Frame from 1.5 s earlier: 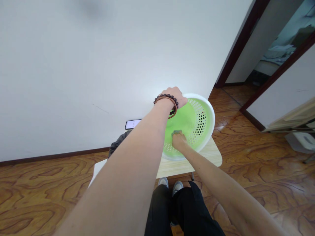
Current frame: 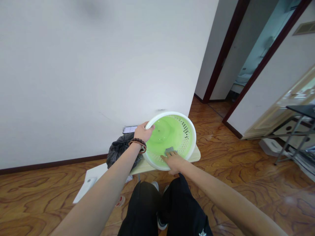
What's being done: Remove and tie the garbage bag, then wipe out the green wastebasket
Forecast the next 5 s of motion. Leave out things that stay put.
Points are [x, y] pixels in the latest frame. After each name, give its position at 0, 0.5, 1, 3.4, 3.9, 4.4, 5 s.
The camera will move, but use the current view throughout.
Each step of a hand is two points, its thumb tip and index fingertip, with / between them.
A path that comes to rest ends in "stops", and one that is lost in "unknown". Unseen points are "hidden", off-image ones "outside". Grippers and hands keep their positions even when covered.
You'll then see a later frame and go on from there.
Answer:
green wastebasket with white rim: [169, 140] [165, 139] [169, 146] hidden hidden hidden [175, 156]
small grey cleaning cloth: [169, 151] [168, 150] [169, 157] [170, 162] [180, 152] [177, 159] [164, 165]
left hand: [155, 126]/[154, 125] [151, 160]/[150, 156] [155, 177]/[153, 173] unknown
right hand: [170, 175]/[161, 155] [168, 172]/[160, 156] [171, 186]/[160, 163] [170, 168]/[165, 163] [178, 163]/[175, 159] [175, 169]/[171, 162] [170, 171]/[162, 166]

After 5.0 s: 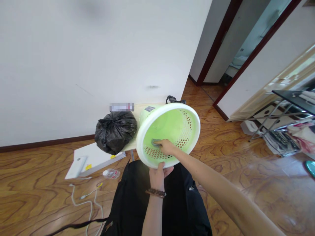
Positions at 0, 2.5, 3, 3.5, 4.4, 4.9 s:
small grey cleaning cloth: [156, 142] [160, 144] [160, 143] [159, 142] [167, 136] [156, 139]
right hand: [161, 147]/[154, 143] [161, 144]/[162, 145] [164, 149]/[162, 147] [165, 147]/[162, 144] [168, 141]/[164, 136] [161, 143]/[155, 140]

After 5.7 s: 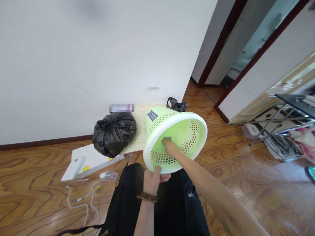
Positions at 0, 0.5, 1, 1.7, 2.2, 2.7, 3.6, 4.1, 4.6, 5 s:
green wastebasket with white rim: [173, 137] [171, 137] [172, 136] [165, 137] [168, 138] [170, 136] stops
small grey cleaning cloth: [166, 140] [159, 143] [160, 143] [163, 143] [169, 137] [170, 138] [154, 140] [163, 141] [169, 141] [157, 143]
right hand: [167, 145]/[163, 140] [162, 148]/[157, 141] [160, 149]/[154, 145] [167, 148]/[159, 144] [170, 143]/[167, 140] [171, 146]/[166, 141] [157, 142]/[153, 139] [166, 146]/[159, 141] [170, 147]/[165, 142] [163, 147]/[156, 142]

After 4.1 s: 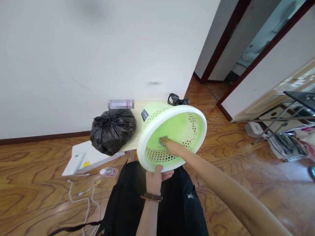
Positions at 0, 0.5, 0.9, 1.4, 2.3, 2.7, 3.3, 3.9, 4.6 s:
green wastebasket with white rim: [171, 134] [170, 134] [172, 135] [173, 134] [161, 133] [166, 136] [166, 134] [168, 133] [170, 132]
small grey cleaning cloth: [163, 140] [169, 140] [157, 142] [161, 140] [161, 139] [169, 136] [158, 140] [172, 130] [171, 133]
left hand: [164, 166]/[163, 163] [164, 166]/[163, 163] [164, 167]/[163, 164] [164, 166]/[163, 164] [150, 158]/[149, 158] [148, 161]/[148, 162] [153, 162]/[152, 161] [154, 162]/[153, 161] [159, 160]/[158, 159]
right hand: [166, 145]/[159, 139] [171, 147]/[165, 141] [162, 147]/[155, 141] [166, 145]/[160, 143] [166, 146]/[160, 143] [172, 142]/[169, 141] [162, 145]/[158, 144] [173, 139]/[171, 139] [172, 140]/[170, 141]

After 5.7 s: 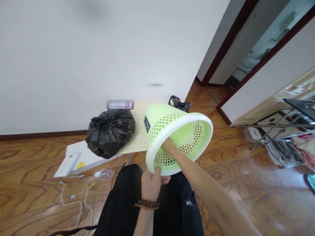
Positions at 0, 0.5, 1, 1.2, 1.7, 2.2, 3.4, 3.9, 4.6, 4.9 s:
green wastebasket with white rim: [176, 137] [179, 136] [176, 137] [169, 136] [166, 136] [166, 138] [171, 139] [172, 137] [169, 138] [164, 137]
small grey cleaning cloth: hidden hidden hidden [161, 140] [165, 139] [169, 137] [162, 143] [164, 142] [172, 132] [159, 136]

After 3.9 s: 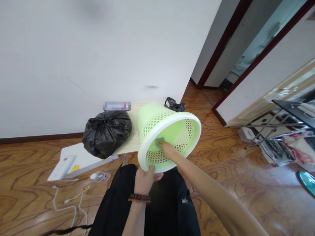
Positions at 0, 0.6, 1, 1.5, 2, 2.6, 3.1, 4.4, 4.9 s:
green wastebasket with white rim: [167, 136] [164, 137] [159, 136] [161, 137] [164, 134] [160, 136] [167, 136] stops
small grey cleaning cloth: [159, 142] [168, 132] [155, 136] [153, 136] [157, 140] [168, 130] [157, 142] [159, 140] [151, 142]
right hand: [164, 148]/[157, 143] [167, 139]/[164, 138] [158, 140]/[154, 138] [157, 141]/[152, 138] [158, 144]/[154, 140] [169, 138]/[168, 133] [162, 148]/[156, 142] [163, 146]/[157, 141] [154, 149]/[147, 144]

